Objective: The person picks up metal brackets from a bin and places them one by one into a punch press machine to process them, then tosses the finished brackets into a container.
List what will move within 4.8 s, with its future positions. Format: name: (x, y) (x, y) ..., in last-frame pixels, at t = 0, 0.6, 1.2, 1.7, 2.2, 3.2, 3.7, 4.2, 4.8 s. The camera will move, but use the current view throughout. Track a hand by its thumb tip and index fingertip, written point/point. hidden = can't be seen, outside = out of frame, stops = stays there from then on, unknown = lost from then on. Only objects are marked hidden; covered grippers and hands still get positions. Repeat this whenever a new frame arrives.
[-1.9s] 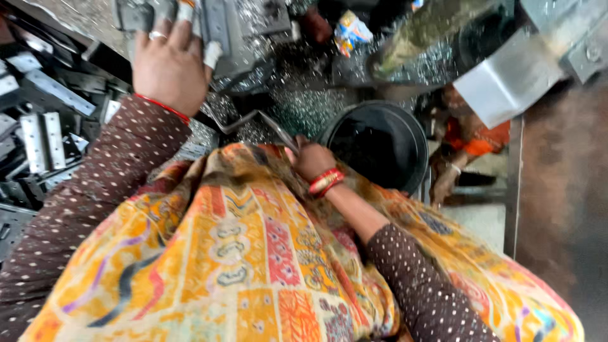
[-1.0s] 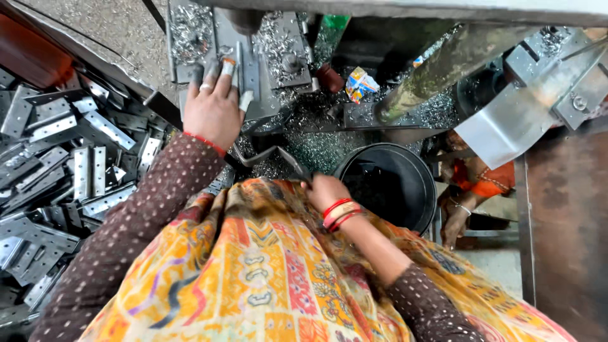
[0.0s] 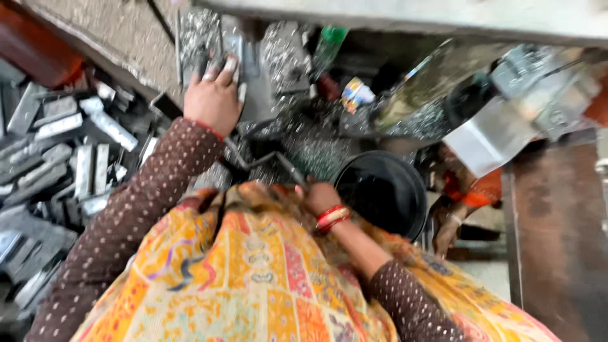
steel hinge bracket: hidden hidden hidden (85, 166) (79, 147) (237, 90) (237, 87) (233, 76) (233, 72)
left hand: (240, 102)/(231, 95) (236, 109)/(228, 99) (244, 102)/(239, 96) (140, 181)/(98, 162) (66, 173)/(69, 153) (239, 118)/(230, 103) (236, 119)/(230, 106) (234, 118)/(226, 103) (234, 114)/(226, 103)

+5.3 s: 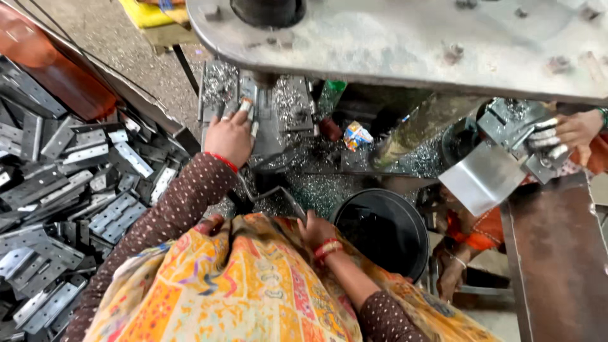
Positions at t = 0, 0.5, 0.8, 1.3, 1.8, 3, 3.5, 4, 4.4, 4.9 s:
steel hinge bracket: (256, 102) (258, 96) (255, 98) (265, 151) (247, 137) (255, 127) (259, 120) (259, 110) (256, 105) (257, 105)
left hand: (250, 138)/(248, 132) (255, 125)/(252, 119) (253, 129)/(249, 123) (259, 157)/(256, 149) (252, 166)/(240, 141) (253, 150)/(248, 134) (255, 143)/(251, 132) stops

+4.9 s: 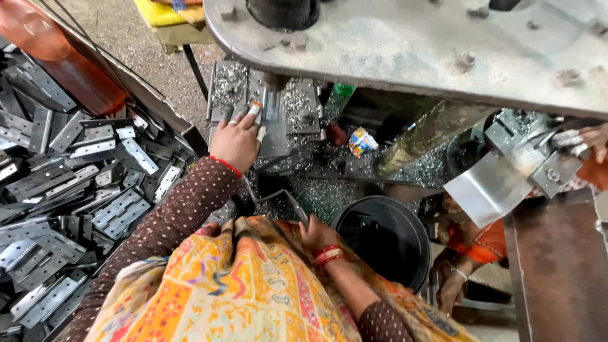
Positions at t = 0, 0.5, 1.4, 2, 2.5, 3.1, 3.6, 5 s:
bent metal lever handle: (289, 196) (290, 186) (296, 185) (300, 184) (294, 184) (291, 186) (289, 188) (290, 193)
steel hinge bracket: (264, 101) (265, 101) (266, 87) (266, 87) (266, 87) (266, 87) (266, 87) hidden
steel hinge bracket: hidden hidden hidden (106, 165) (129, 142) (239, 134) (264, 124) (270, 117)
left hand: (258, 139)/(255, 130) (258, 138)/(256, 133) (255, 149)/(254, 133) (125, 171)/(110, 157) (100, 136)/(82, 125) (239, 153)/(224, 127) (269, 145)/(257, 128) (268, 134)/(261, 123)
right hand: (302, 224)/(312, 224) (304, 218)/(317, 216) (307, 219)/(317, 214) (312, 217)/(331, 216) (306, 217)/(324, 216) (305, 218)/(323, 217) (304, 221)/(322, 218) (305, 225)/(319, 226)

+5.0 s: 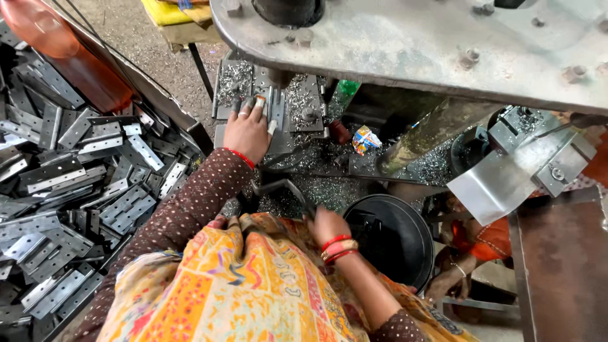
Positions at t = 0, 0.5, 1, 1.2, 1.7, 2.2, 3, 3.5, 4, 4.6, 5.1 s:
steel hinge bracket: (270, 109) (265, 105) (266, 94) (270, 92) (269, 91) (278, 145) (270, 125) (266, 115) (268, 106) (266, 94) (264, 94)
left hand: (268, 126)/(261, 116) (263, 129)/(256, 120) (263, 128)/(255, 119) (265, 123)/(259, 116) (266, 120)/(260, 113) (270, 159)/(271, 152) (274, 145)/(262, 137) (265, 140)/(258, 124) (265, 126)/(260, 114) (261, 124)/(256, 115) (258, 128)/(255, 122)

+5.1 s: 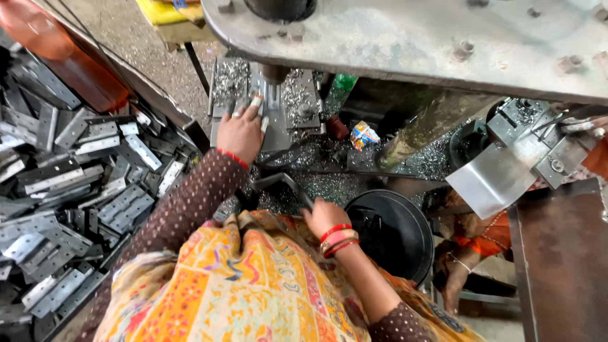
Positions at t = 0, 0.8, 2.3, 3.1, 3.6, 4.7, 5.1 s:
bent metal lever handle: (289, 181) (303, 178) (300, 182) (296, 183) (295, 185) (294, 190) (295, 190)
steel hinge bracket: (265, 94) (271, 82) (271, 82) (271, 82) (271, 82) hidden hidden
steel hinge bracket: hidden hidden (244, 124) (271, 117) (272, 115) (270, 101) (272, 98)
left hand: (259, 128)/(256, 122) (175, 187)/(169, 174) (241, 153)/(230, 124) (270, 146)/(263, 129) (266, 142)/(262, 131) (265, 133)/(261, 124) (267, 133)/(263, 125)
right hand: (305, 212)/(319, 211) (317, 210)/(334, 209) (309, 214)/(326, 214) (309, 215)/(323, 215) (310, 217)/(323, 218) (304, 219)/(317, 220) (307, 221)/(318, 220)

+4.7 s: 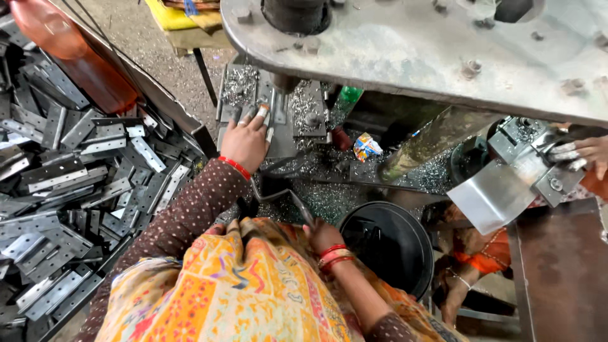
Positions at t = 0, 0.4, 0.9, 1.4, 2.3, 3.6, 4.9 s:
steel hinge bracket: (272, 107) (273, 104) (275, 94) (272, 98) (249, 129) (272, 116) (276, 105)
left hand: (266, 138)/(262, 130) (268, 138)/(264, 131) (269, 127)/(267, 122) (270, 132)/(266, 129) (256, 149)/(242, 125) (271, 135)/(265, 125) (273, 128)/(269, 123)

